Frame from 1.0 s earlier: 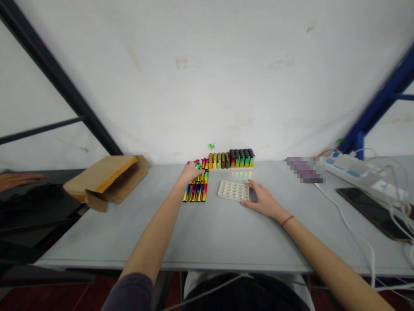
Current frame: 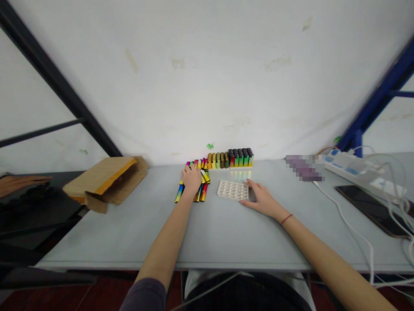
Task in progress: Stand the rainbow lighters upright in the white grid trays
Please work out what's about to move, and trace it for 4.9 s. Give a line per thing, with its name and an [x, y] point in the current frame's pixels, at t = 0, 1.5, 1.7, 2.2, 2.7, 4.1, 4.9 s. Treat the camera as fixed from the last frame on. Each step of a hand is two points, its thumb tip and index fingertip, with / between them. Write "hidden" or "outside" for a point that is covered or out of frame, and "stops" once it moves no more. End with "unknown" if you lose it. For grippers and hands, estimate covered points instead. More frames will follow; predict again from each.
white grid tray: [233, 190] [263, 181] [270, 176] [270, 167] [273, 170] [240, 164] [240, 164]
white grid tray: [241, 167] [241, 167] [241, 167] [241, 167] [249, 167] [243, 196] [244, 196]
left hand: [197, 168]/[194, 168] [208, 181]/[211, 178] [210, 178]/[211, 176] [232, 158]/[235, 158] [252, 167]/[247, 158] [234, 200]/[234, 180] [229, 187]/[227, 181]
right hand: [241, 201]/[243, 180] [272, 192]/[268, 185] [280, 184]/[273, 178] [277, 175]/[275, 170] [279, 178]/[279, 175] unknown

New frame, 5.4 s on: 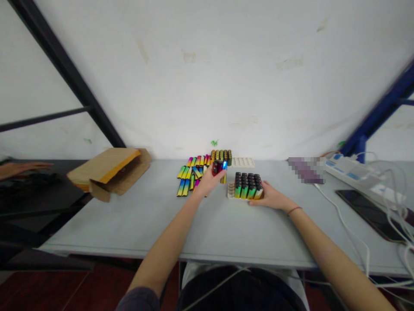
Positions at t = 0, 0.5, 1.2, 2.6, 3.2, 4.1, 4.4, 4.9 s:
bunch of rainbow lighters: [219, 169] [181, 173] [186, 173] hidden hidden hidden hidden hidden
left hand: [225, 171]/[222, 167] [186, 178]/[183, 179] [192, 179]/[183, 176] [199, 176]/[192, 167] [237, 192]/[233, 171] [244, 193]/[241, 178] [241, 188]/[240, 178] [238, 185]/[238, 178]

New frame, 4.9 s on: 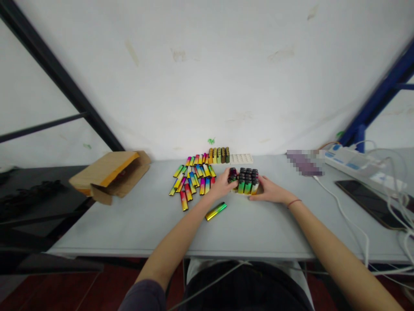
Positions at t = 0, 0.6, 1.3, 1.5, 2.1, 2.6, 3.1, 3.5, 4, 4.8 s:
bunch of rainbow lighters: [232, 176] [231, 175] [227, 167] [227, 168] [188, 153] [198, 157] [201, 159] [198, 163] hidden hidden
green and gold rainbow lighter: [216, 211] [216, 211] [216, 211] [216, 211] [216, 211] [216, 211] [216, 211] [216, 211] [216, 211] [189, 156]
left hand: [237, 182]/[236, 175] [237, 180]/[234, 171] [233, 168]/[228, 163] [232, 165]/[226, 162] [193, 146]/[190, 147] [205, 158]/[203, 153] [206, 152]/[200, 156] [197, 149]/[196, 152] [208, 165]/[204, 170] [196, 155]/[193, 158]

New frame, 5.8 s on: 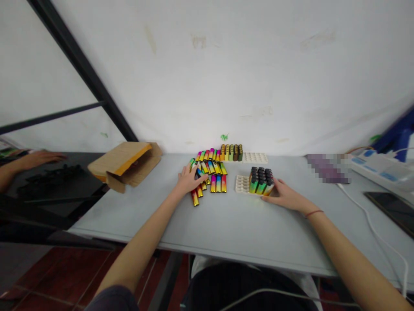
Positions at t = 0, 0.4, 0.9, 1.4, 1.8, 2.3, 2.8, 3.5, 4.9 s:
bunch of rainbow lighters: hidden hidden hidden [249, 172] [250, 174] [250, 173] [249, 175] [204, 151] [198, 155]
left hand: [206, 175]/[198, 165] [204, 169]/[202, 164] [225, 174]/[219, 158] [257, 185]/[255, 169] [255, 185]/[254, 170] [257, 182]/[252, 166] [256, 182]/[251, 174] [211, 146]/[208, 149] [201, 154]/[199, 153]

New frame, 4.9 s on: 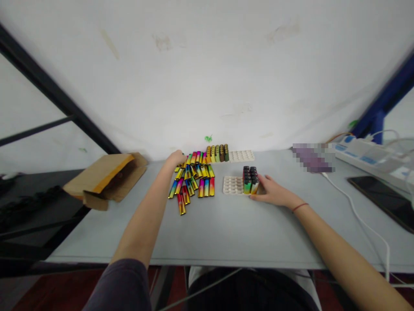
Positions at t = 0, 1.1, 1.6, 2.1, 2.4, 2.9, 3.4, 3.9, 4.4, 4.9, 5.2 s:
bunch of rainbow lighters: [184, 160] [180, 173] hidden hidden hidden hidden hidden hidden hidden hidden hidden
bunch of rainbow lighters: hidden hidden hidden hidden hidden hidden [242, 174] [242, 174] [238, 169] [181, 151] [188, 154]
left hand: [187, 159]/[185, 158] [182, 167]/[183, 166] [165, 172]/[164, 172] [185, 168]/[184, 165] [187, 169]/[185, 164] [238, 192]/[233, 165] [245, 190]/[244, 174] [249, 183]/[245, 175] [246, 175]/[241, 169] [188, 154]/[186, 154] [192, 158]/[189, 158]

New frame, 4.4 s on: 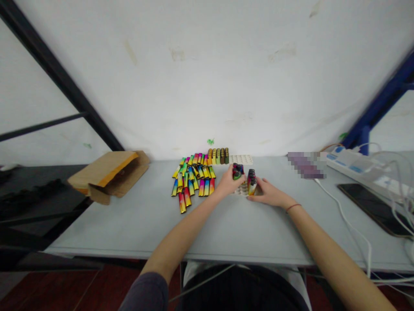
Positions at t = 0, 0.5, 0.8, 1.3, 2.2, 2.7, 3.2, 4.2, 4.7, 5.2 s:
bunch of rainbow lighters: [237, 171] [184, 152] [190, 156] [186, 158] [184, 159] hidden hidden hidden hidden hidden
bunch of rainbow lighters: [252, 181] [252, 181] [252, 181] [252, 181] [252, 181] [252, 181] [252, 179] [251, 174] [246, 172] [228, 178]
left hand: [245, 177]/[240, 172] [190, 155]/[188, 155] [193, 160]/[191, 159] [188, 158]/[186, 158] [187, 159]/[182, 154] [186, 163]/[185, 160] [263, 190]/[255, 176] [254, 176]/[254, 171] [248, 171]/[248, 171] [235, 178]/[231, 176]

